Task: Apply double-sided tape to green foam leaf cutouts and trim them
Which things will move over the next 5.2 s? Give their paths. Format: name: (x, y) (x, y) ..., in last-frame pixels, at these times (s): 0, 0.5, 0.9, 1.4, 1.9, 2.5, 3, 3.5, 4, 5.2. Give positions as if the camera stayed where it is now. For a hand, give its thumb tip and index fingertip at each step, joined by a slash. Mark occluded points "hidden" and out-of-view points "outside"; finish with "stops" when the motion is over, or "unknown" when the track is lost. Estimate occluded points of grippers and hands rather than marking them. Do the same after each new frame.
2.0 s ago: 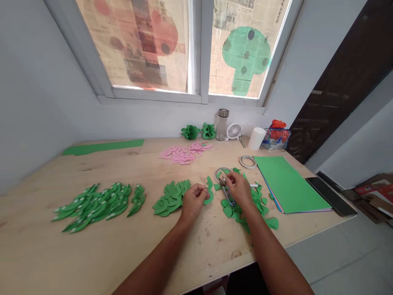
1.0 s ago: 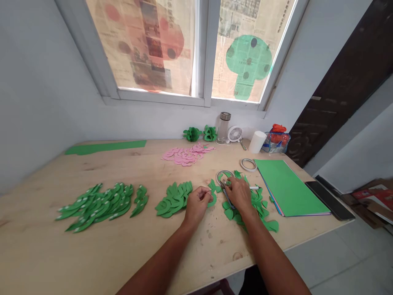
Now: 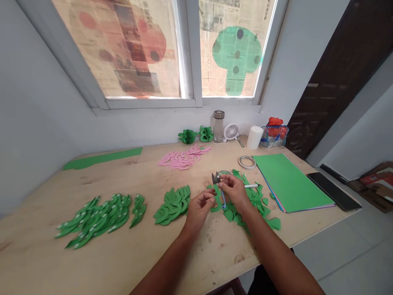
blue-handled thread snips: (219, 188) (215, 187) (215, 187) (214, 188) (215, 189) (215, 189) (215, 189) (215, 190) (209, 209) (209, 209)
right hand: (219, 185)/(219, 179) (216, 186)/(216, 182) (216, 187)/(216, 183) (219, 185)/(218, 182) (220, 186)/(217, 181) (220, 186)/(220, 186) (220, 185)/(220, 182) (220, 185)/(219, 186) (221, 182)/(222, 185) (216, 186)/(217, 190)

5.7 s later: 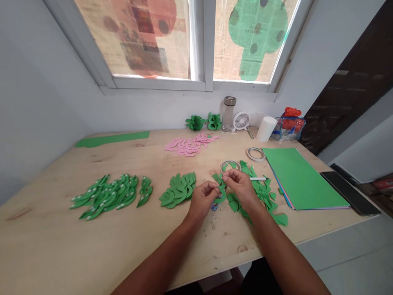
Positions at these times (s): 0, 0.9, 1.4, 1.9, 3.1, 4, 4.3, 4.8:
left hand: (221, 190)/(219, 193) (222, 187)/(215, 183) (220, 187)/(215, 182) (220, 188)/(215, 182) (216, 185)/(214, 187) stops
right hand: (223, 177)/(224, 180) (222, 179)/(222, 181) (219, 180)/(220, 183) stops

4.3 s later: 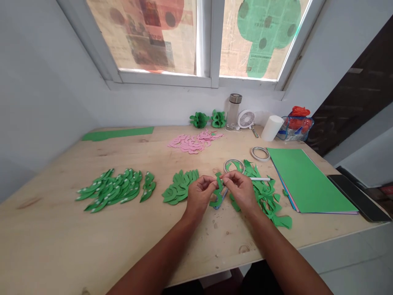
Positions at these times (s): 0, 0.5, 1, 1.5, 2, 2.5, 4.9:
right hand: (224, 179)/(222, 182) (222, 180)/(223, 184) (223, 181)/(223, 185) (223, 181)/(223, 185) (223, 182)/(222, 185) (223, 181)/(221, 184) (230, 175)/(231, 180)

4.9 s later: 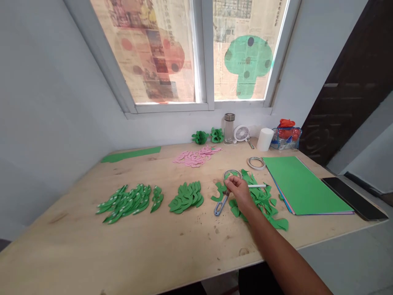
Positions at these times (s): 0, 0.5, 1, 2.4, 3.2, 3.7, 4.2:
double-sided tape roll: (233, 176) (233, 176) (233, 176) (233, 176) (234, 177) (227, 172) (223, 181)
right hand: (225, 180)/(228, 185) (224, 182)/(225, 186) (222, 183)/(223, 188) (236, 173)/(234, 175) (252, 168)/(250, 169) (250, 168)/(246, 169) (232, 173)/(231, 172)

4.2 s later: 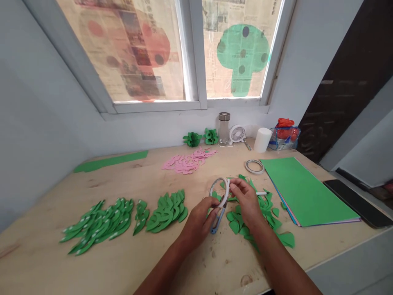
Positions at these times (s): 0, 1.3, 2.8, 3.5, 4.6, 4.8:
blue-handled thread snips: (218, 220) (218, 220) (219, 205) (226, 185) stops
double-sided tape roll: (219, 193) (209, 195) (187, 193) (190, 200) (203, 190) (204, 191)
left hand: (217, 209)/(221, 209) (208, 200)/(213, 194) (193, 195)/(197, 189) (194, 193)/(199, 186) (200, 195)/(203, 193) (200, 195)/(203, 193)
right hand: (230, 185)/(228, 183) (233, 188)/(228, 185) (220, 219)/(223, 200) (223, 193)/(223, 194) (227, 181)/(220, 195) (227, 181)/(221, 197)

